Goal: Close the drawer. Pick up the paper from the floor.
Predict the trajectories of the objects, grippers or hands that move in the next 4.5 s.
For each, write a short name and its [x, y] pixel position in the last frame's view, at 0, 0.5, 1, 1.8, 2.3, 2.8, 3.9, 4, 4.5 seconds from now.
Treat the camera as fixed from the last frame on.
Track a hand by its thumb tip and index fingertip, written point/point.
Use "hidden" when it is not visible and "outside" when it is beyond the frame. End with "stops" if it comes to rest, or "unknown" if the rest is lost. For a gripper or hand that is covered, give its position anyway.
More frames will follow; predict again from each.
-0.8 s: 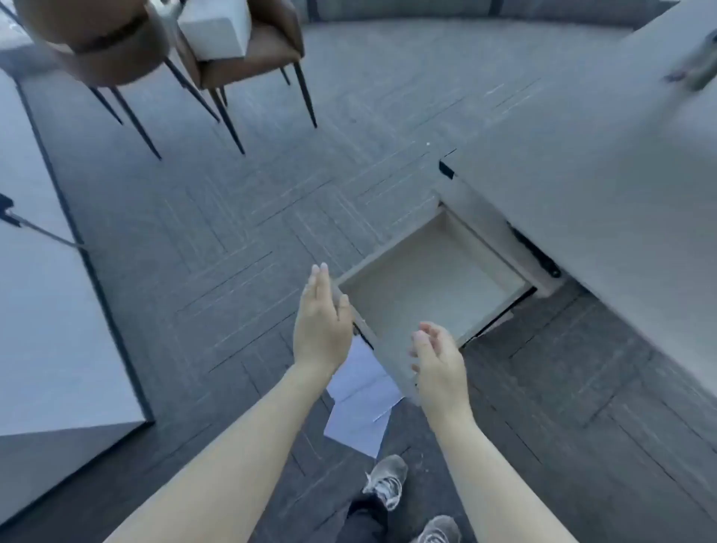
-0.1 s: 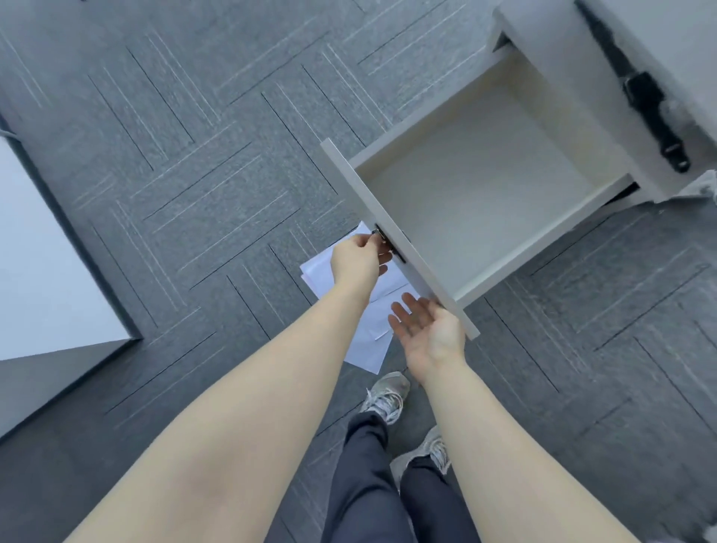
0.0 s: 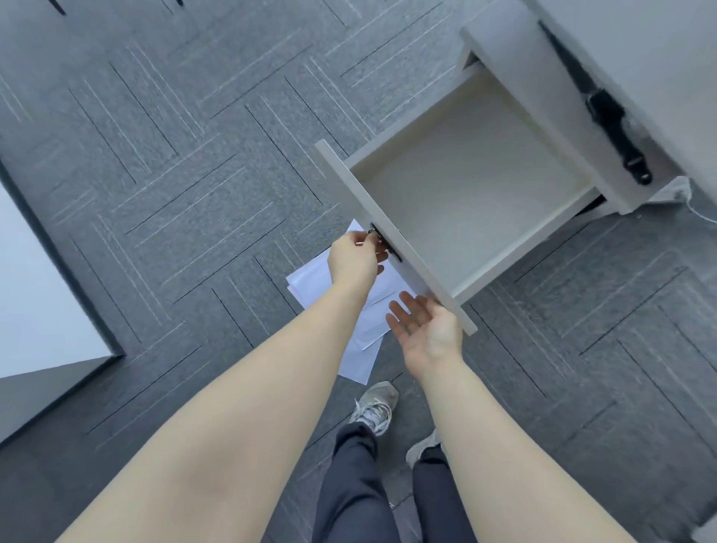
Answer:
light grey drawer with lock: [450, 202] [507, 153] [521, 138] [534, 139] hidden hidden hidden hidden hidden
stack of white paper sheets: [358, 313] [358, 313] [358, 313] [358, 313] [358, 313] [344, 299] [354, 322] [356, 323] [316, 336]
left hand: [371, 237]/[378, 241] [475, 161]/[473, 160] [512, 136]/[504, 137] [408, 246]/[411, 253] [326, 278]/[309, 268] [331, 284]/[324, 281] [336, 339]/[327, 334] [339, 337]/[335, 335] [293, 359]/[291, 356]
right hand: [422, 301]/[411, 299] [532, 225]/[510, 224] [566, 196]/[549, 194] [455, 249]/[444, 252] [384, 285]/[390, 287] [377, 273]/[381, 272] [389, 276]/[386, 257] [392, 271]/[391, 260] [390, 230]/[390, 235]

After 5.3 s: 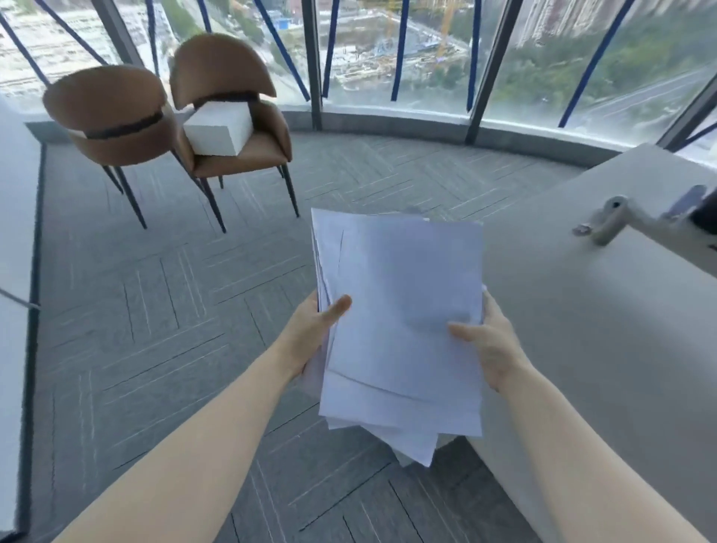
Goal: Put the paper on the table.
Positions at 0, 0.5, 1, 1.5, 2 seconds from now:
stack of white paper sheets: [400, 325] [648, 228] [689, 211] outside [716, 294]
left hand: [355, 301]/[357, 290] [539, 268]/[537, 258] [579, 233]/[572, 238] [586, 251]/[592, 238] [569, 302]/[574, 287]
right hand: [448, 330]/[461, 284] [621, 276]/[626, 271] outside outside [698, 385]/[698, 375]

